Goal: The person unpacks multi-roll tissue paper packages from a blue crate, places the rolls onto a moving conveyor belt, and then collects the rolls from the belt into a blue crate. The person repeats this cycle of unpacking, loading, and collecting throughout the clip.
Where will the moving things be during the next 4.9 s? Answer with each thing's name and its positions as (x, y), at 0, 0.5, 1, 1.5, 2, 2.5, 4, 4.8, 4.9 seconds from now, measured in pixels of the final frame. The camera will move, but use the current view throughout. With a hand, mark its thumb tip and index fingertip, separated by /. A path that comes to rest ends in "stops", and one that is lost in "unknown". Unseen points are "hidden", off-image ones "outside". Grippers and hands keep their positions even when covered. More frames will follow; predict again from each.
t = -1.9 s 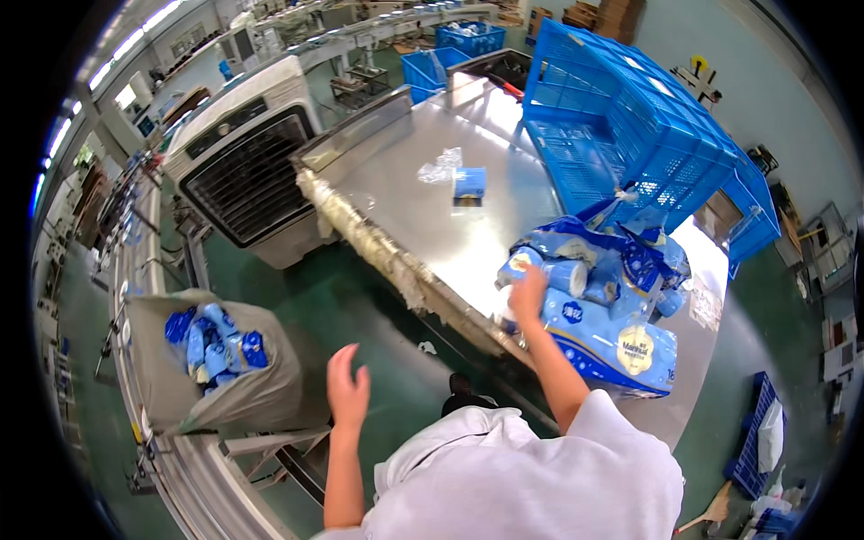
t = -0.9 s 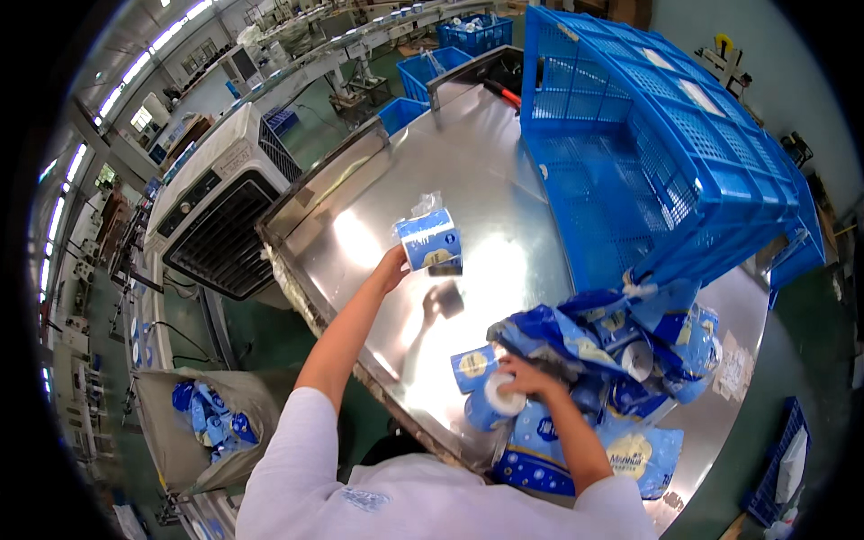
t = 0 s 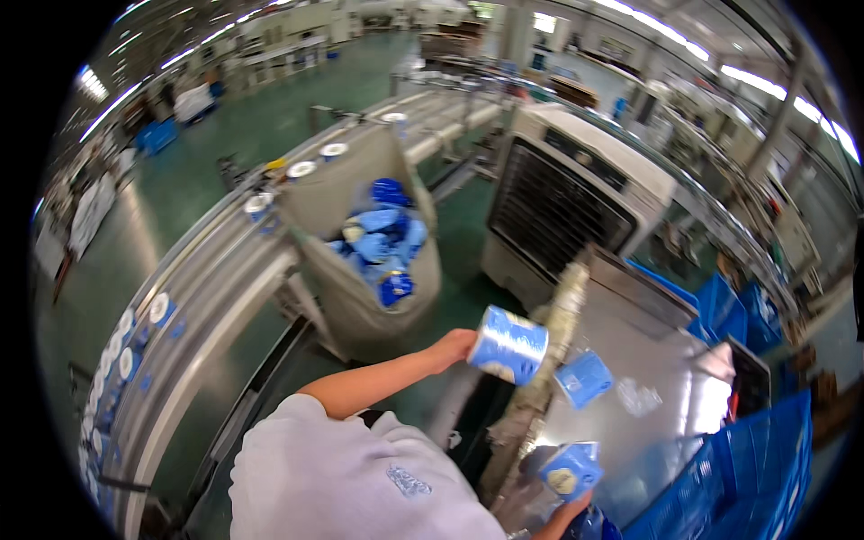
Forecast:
blue-wrapped tissue roll: (509, 346) (324, 315) (166, 282) (169, 325) hidden hidden hidden hidden hidden
blue-wrapped tissue roll: (568, 474) (531, 355) (201, 228) (183, 252) hidden hidden hidden hidden hidden
blue-wrapped tissue roll: (582, 454) (554, 326) (341, 272) (200, 229) hidden hidden hidden hidden hidden
torn blue plastic packaging: outside outside outside outside outside outside (621, 528) (545, 256) (504, 192)
left hand: (485, 340)/(494, 343) (298, 320)/(305, 317) (154, 292)/(155, 295) (162, 322)/(150, 326) (280, 298)/(281, 280) (520, 384)/(539, 378) (593, 480)/(585, 493) (501, 225)/(506, 222) (449, 177)/(451, 168)
right hand: (586, 483)/(588, 473) (557, 354)/(552, 343) (218, 219)/(223, 221) (198, 278)/(194, 257) (425, 339)/(433, 325) outside (587, 491)/(607, 487) (588, 443)/(605, 443) (582, 450)/(598, 449)

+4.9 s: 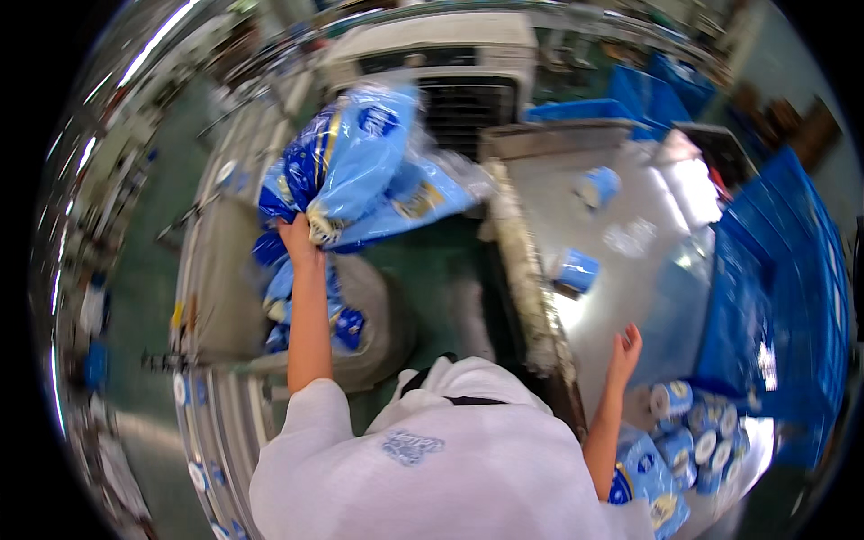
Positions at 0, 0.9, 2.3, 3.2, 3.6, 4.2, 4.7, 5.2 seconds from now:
blue-wrapped tissue roll: (576, 271) (576, 271) (588, 306) (597, 318) (596, 305) (584, 302) (596, 307) (591, 302)
torn blue plastic packaging: (362, 169) (272, 277) (431, 152) (431, 152) (431, 152) hidden hidden hidden
left hand: (301, 208)/(296, 197) (309, 337)/(295, 297) (596, 343)/(598, 265) (589, 325)/(644, 246) (587, 308)/(611, 278) (600, 252)/(602, 275) (606, 262)/(618, 290) (599, 245)/(621, 274)
right hand: (617, 337)/(630, 325) (373, 334)/(383, 335) (581, 341)/(619, 292) (604, 324)/(665, 270) (589, 311)/(650, 270) (640, 312)/(648, 299) (604, 308)/(654, 277) (601, 277)/(630, 279)

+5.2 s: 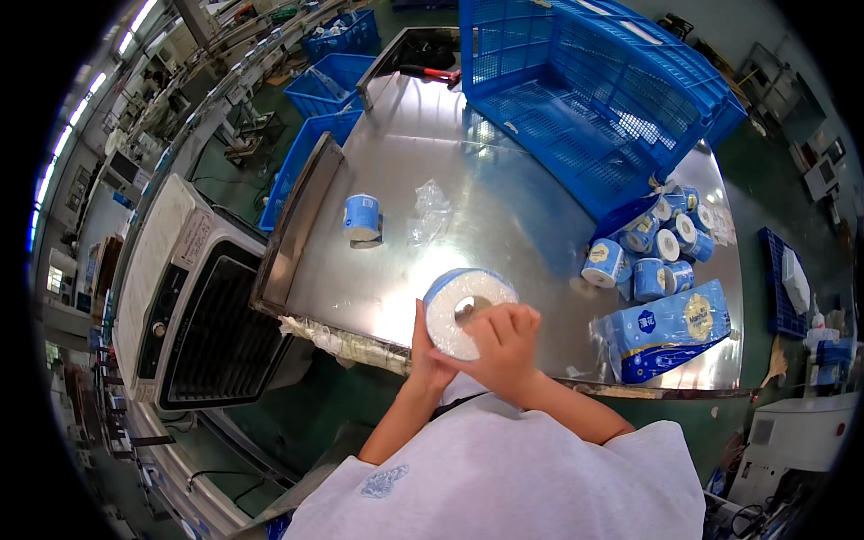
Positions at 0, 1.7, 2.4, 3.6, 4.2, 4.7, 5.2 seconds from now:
blue-wrapped tissue roll: (362, 216) (366, 212) (450, 281) (486, 258) (688, 435) outside outside
blue-wrapped tissue roll: (468, 313) (478, 340) (478, 340) (477, 318) (606, 502) outside outside
blue-wrapped tissue roll: (603, 262) (600, 268) (515, 289) (506, 277) (672, 440) outside outside
blue-wrapped tissue roll: (649, 278) (649, 278) (649, 278) (554, 326) outside outside outside
left hand: (416, 302)/(459, 292) (376, 212)/(372, 190) (448, 313)/(445, 288) (504, 265)/(484, 254) (667, 420)/(674, 403) outside outside
right hand: (447, 346)/(468, 323) (593, 281)/(603, 254) (615, 286)/(618, 266) (513, 335)/(527, 322) outside outside outside

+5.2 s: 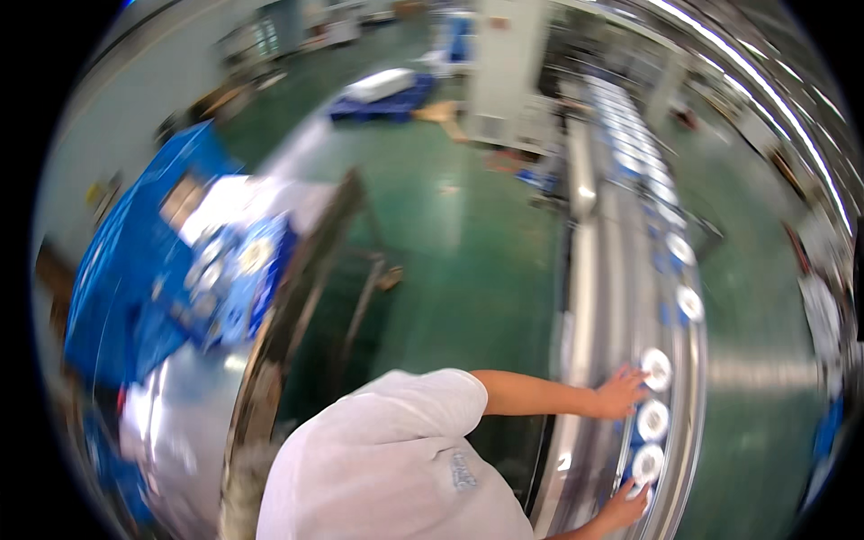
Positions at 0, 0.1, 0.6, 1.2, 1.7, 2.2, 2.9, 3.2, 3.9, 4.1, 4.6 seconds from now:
blue-wrapped tissue roll: (647, 464) (655, 447) hidden hidden hidden hidden hidden hidden hidden hidden hidden
blue-wrapped tissue roll: (203, 306) (203, 306) (203, 306) (204, 299) (210, 313) (223, 300) (211, 289) (197, 310) (548, 474) (703, 423) (701, 394)
blue-wrapped tissue roll: (215, 285) (215, 285) (215, 285) (215, 285) (215, 285) (222, 283) (195, 295) (188, 340) (599, 457) (725, 380) (713, 352)
blue-wrapped tissue roll: (237, 276) (237, 276) (237, 276) (235, 268) (243, 261) stops
blue-wrapped tissue roll: (233, 243) (233, 243) (233, 243) (233, 243) (233, 243) (233, 237) (248, 234) (211, 238) (404, 509) outside (674, 483)
blue-wrapped tissue roll: (216, 261) (216, 261) (216, 261) (216, 261) (216, 261) (216, 261) (233, 253) (200, 244) (430, 501) (599, 520) (682, 440)
left hand: (631, 412)/(646, 391) (588, 383)/(602, 363) (259, 318)/(244, 312) (216, 315)/(209, 302) (217, 327)/(210, 321) (233, 311)/(234, 303) (216, 299)/(206, 293) (208, 334)/(198, 343) (568, 456)/(593, 454) (700, 402)/(709, 389) (701, 386)/(706, 371)
right hand: (634, 480)/(649, 483) (618, 461)/(637, 454) (404, 284)/(406, 271) (244, 286)/(237, 272) (249, 256)/(250, 251) (232, 254)/(228, 250) (237, 252)/(245, 239) (215, 230)/(224, 226) (388, 505)/(379, 510) outside (682, 447)/(685, 461)

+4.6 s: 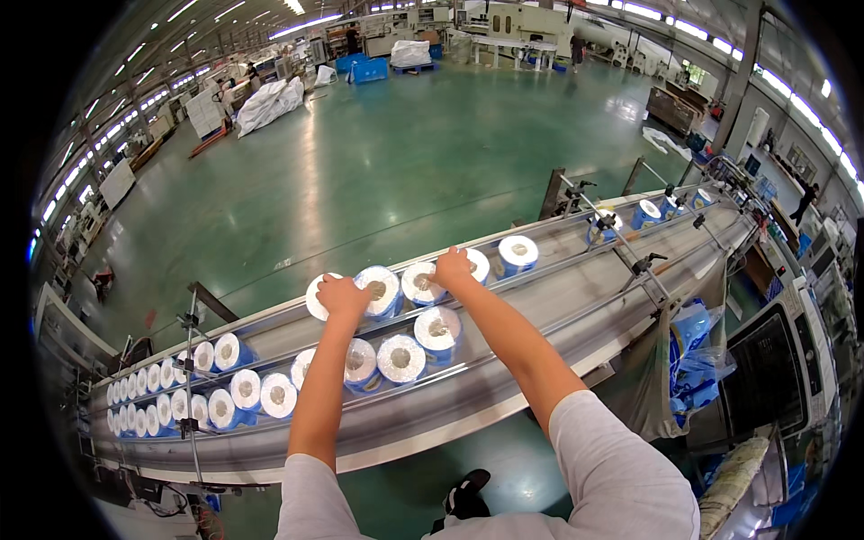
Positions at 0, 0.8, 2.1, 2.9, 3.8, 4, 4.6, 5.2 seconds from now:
blue-wrapped tissue roll: hidden hidden hidden hidden outside (634, 517) (366, 272) (394, 290)
blue-wrapped tissue roll: hidden hidden hidden hidden outside outside (416, 274) (435, 269)
blue-wrapped tissue roll: hidden hidden hidden hidden hidden outside (562, 266) (520, 250)
blue-wrapped tissue roll: hidden hidden hidden hidden hidden outside (519, 290) (482, 266)
left hand: (365, 290)/(345, 287) (600, 407)/(611, 391) unknown
right hand: (431, 280)/(442, 266) (641, 514)/(649, 507) unknown

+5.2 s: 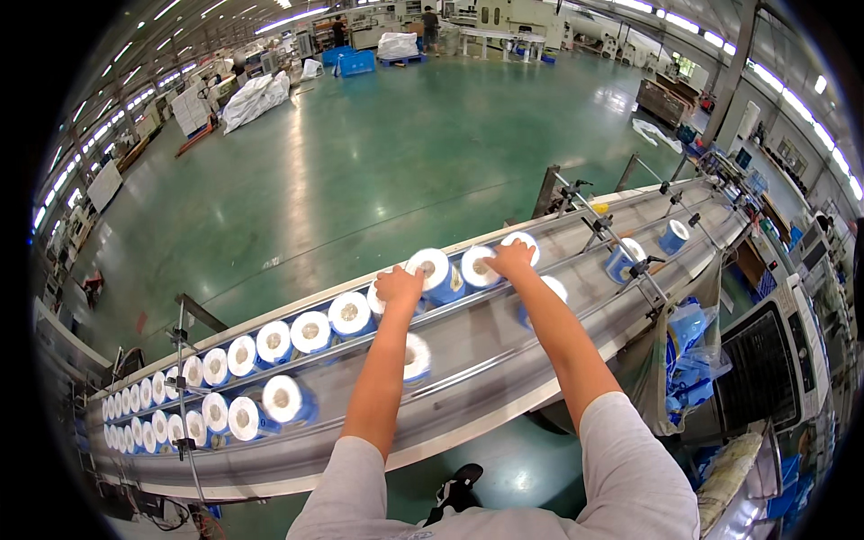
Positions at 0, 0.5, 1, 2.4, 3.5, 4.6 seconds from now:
left hand: (421, 274)/(399, 274) (512, 347)/(509, 324) outside (417, 336)/(392, 300) outside outside
right hand: (485, 262)/(497, 248) (599, 449)/(605, 439) unknown

